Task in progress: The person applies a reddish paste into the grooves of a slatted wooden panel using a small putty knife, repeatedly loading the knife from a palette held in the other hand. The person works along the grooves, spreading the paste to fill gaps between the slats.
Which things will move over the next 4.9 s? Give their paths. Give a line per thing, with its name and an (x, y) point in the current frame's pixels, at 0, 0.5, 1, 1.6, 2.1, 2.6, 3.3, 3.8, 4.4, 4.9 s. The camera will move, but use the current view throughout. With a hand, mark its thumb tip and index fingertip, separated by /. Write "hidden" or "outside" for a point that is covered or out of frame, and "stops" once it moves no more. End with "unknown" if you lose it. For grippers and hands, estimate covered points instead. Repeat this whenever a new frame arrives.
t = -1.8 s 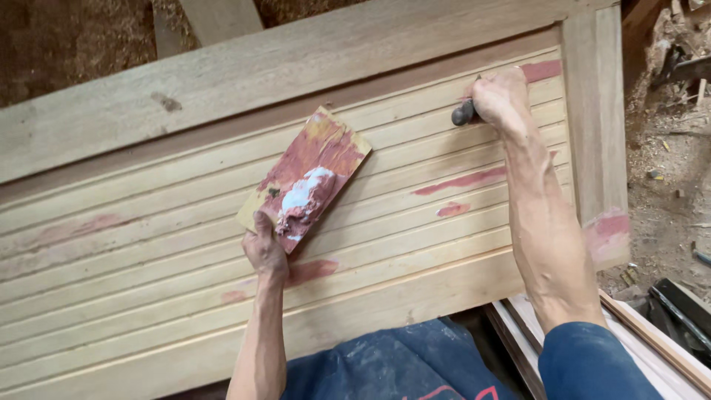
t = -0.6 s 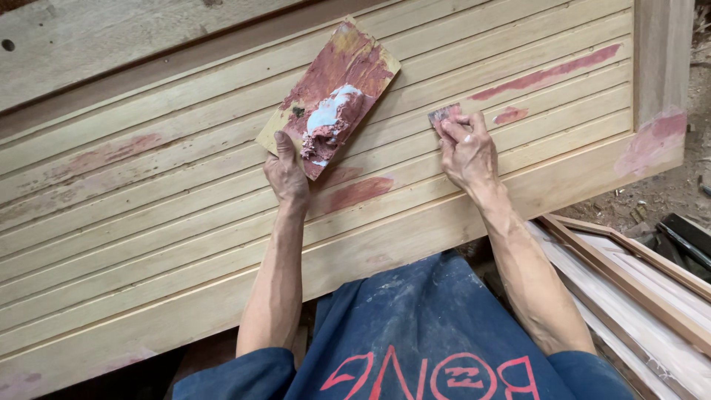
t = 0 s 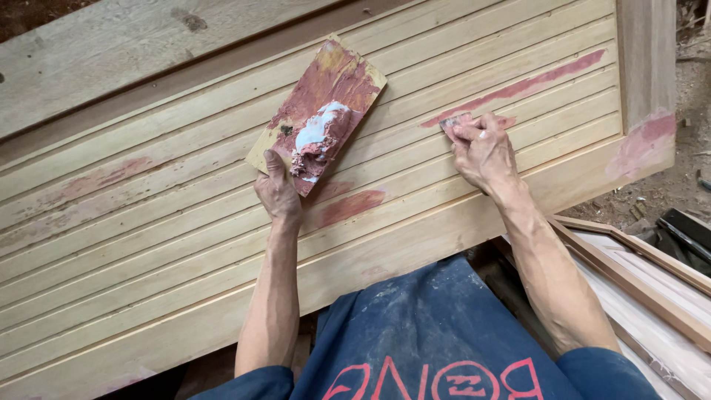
wooden palette with paste: (318, 117) (328, 110) (332, 109) (317, 117) (336, 114) (492, 166) (431, 114) (375, 152) (382, 135) (316, 146)
small putty knife: (457, 130) (416, 149) (407, 166) (415, 152) (531, 116) (566, 187) (599, 138) (452, 206) (400, 221) (481, 119)
left hand: (268, 153)/(285, 156) (280, 147)/(299, 156) (284, 144)/(297, 143) (269, 149)/(285, 151) (288, 145)/(292, 139) (456, 208)/(455, 185) (379, 195)/(373, 156) (329, 176)/(337, 171) (335, 170)/(345, 169) (269, 193)/(282, 175)
right hand: (455, 137)/(456, 124) (411, 161)/(410, 144) (402, 161)/(403, 147) (419, 135)/(418, 137) (524, 101)/(518, 104) (564, 205)/(574, 187) (591, 156)/(597, 141) (450, 219)/(455, 196) (410, 236)/(407, 215) (482, 137)/(484, 117)

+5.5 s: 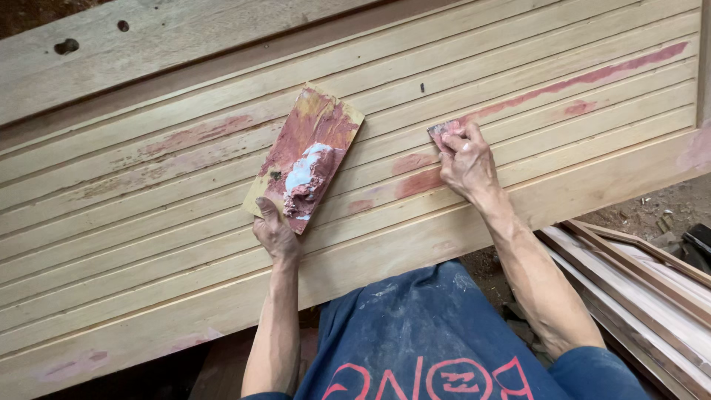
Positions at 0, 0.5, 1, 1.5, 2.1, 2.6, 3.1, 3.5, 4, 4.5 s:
wooden palette with paste: (304, 158) (307, 163) (293, 169) (295, 164) (323, 148) (336, 152) (287, 149) (278, 172) (337, 167) (334, 173)
small putty knife: (443, 138) (498, 128) (546, 120) (568, 89) (588, 76) (575, 90) (484, 138) (472, 154) (484, 67) (457, 38)
left hand: (259, 199)/(277, 192) (262, 204)/(281, 201) (254, 205)/(273, 205) (256, 197)/(274, 199) (285, 188)/(291, 164) (294, 194)/(304, 172) (242, 207)/(263, 180) (227, 219)/(250, 196) (292, 199)/(309, 193) (292, 200)/(301, 198)
right hand: (441, 147)/(442, 140) (500, 138)/(500, 128) (549, 92)/(544, 108) (561, 100)/(556, 86) (576, 93)/(575, 88) (566, 77)/(567, 86) (471, 112)/(471, 95) (467, 161)/(474, 142) (491, 79)/(468, 61) (478, 58)/(441, 77)

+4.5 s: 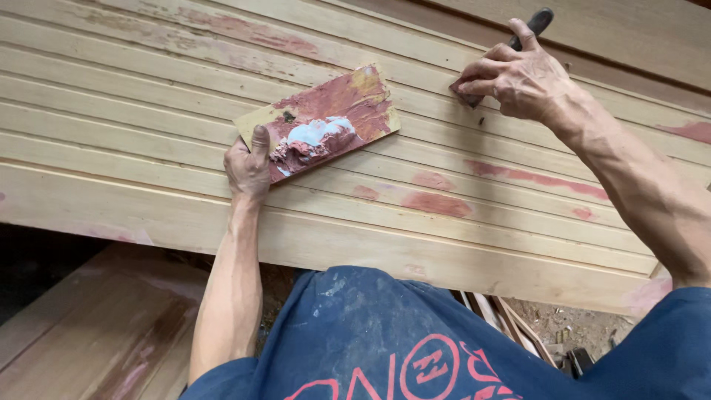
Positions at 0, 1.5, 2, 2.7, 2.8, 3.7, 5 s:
wooden palette with paste: (319, 124) (320, 124) (324, 111) (370, 124) (371, 122) (342, 108) (370, 137)
small putty knife: (495, 64) (472, 78) (509, 148) (499, 80) (498, 80) (517, 227) (468, 211)
left hand: (262, 126)/(267, 131) (264, 127)/(269, 134) (266, 116)/(271, 124) (322, 127)/(316, 132) (322, 127)/(316, 132) (282, 135)/(282, 112) (316, 144)/(316, 147)
right hand: (501, 94)/(462, 92) (486, 96)/(453, 87) (511, 123)/(506, 108) (486, 87)/(496, 72) (485, 93)/(492, 83) (523, 204)/(526, 191) (479, 193)/(484, 193)

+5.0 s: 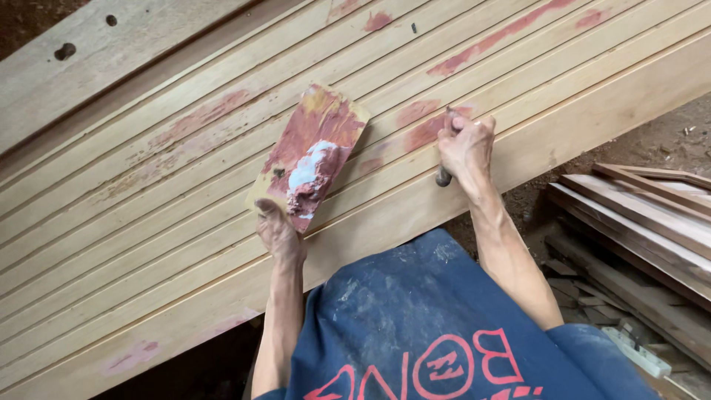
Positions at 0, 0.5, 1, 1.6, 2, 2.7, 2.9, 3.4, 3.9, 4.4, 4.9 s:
wooden palette with paste: (309, 158) (335, 139) (329, 142) (326, 150) (331, 149) (333, 150) (336, 149) (338, 152) (341, 149) (343, 146) (364, 132)
small putty knife: (447, 153) (378, 157) (437, 151) (465, 144) (417, 172) (487, 143) (438, 172) (471, 178) (433, 176) (427, 183) (424, 169)
left hand: (262, 199)/(279, 194) (288, 171)/(305, 170) (279, 176)/(296, 191) (274, 181)/(293, 189) (278, 179)/(297, 191) (282, 182)/(298, 191) (283, 182)/(298, 195) (285, 180)/(298, 196) (290, 179)/(306, 190) (295, 175)/(306, 192) (313, 163)/(326, 180)
right hand: (443, 131)/(451, 126) (390, 172)/(372, 155) (437, 166)/(437, 143) (459, 145)/(469, 137) (414, 165)/(426, 156) (490, 127)/(490, 126) (438, 151)/(434, 153) (481, 163)/(495, 148) (445, 170)/(471, 144) (441, 188)/(440, 151) (423, 180)/(419, 153)

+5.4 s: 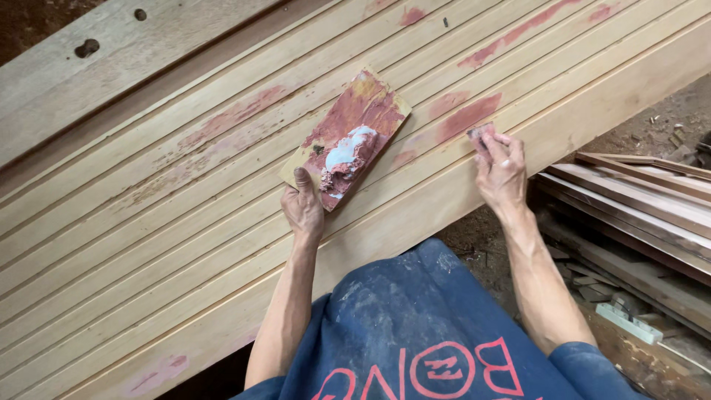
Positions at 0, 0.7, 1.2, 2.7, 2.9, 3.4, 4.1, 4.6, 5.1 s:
wooden palette with paste: (347, 140) (340, 146) (335, 149) (323, 159) (291, 166) (306, 170) (355, 144) (423, 111) (317, 105)
small putty knife: (482, 141) (482, 159) (449, 159) (494, 144) (452, 165) (425, 158) (441, 143) (478, 112) (504, 34)
left hand: (301, 170)/(316, 185) (290, 178)/(303, 198) (286, 180)/(301, 197) (270, 200)/(290, 191) (239, 216)/(260, 197) (263, 227)/(280, 206) (326, 189)/(340, 171) (396, 156)/(401, 148) (292, 163)/(297, 141)
right hand: (478, 159)/(483, 136) (488, 146)/(499, 134) (462, 154)/(479, 131) (480, 135)/(483, 122) (444, 154)/(439, 145) (431, 179)/(426, 159) (447, 159)/(440, 140) (491, 127)/(475, 118) (510, 49)/(505, 27)

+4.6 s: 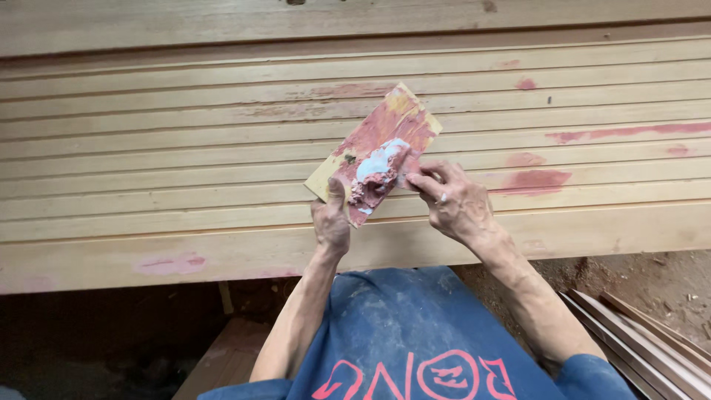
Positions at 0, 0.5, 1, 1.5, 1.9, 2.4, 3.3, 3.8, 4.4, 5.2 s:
wooden palette with paste: (374, 154) (290, 109) (269, 114) (265, 109) (274, 111) (279, 115) (278, 119) (275, 115) (287, 114) (293, 113)
small putty knife: (412, 174) (464, 126) (456, 131) (389, 150) (408, 131) (388, 133) (413, 125) (485, 119) (483, 134) (455, 128)
left hand: (334, 180)/(347, 178) (243, 145)/(263, 131) (217, 148)/(242, 143) (211, 149)/(239, 142) (223, 153)/(251, 152) (230, 151)/(259, 164) (227, 156)/(251, 152) (223, 150)/(249, 145) (234, 146)/(255, 137) (242, 149)/(266, 146)
right hand: (418, 191)/(408, 179) (464, 140)/(466, 121) (446, 127)/(455, 115) (389, 125)/(396, 121) (402, 133)/(405, 123) (382, 138)/(384, 126) (417, 153)/(398, 120) (485, 134)/(475, 115) (487, 112)/(489, 109) (460, 107)/(450, 95)

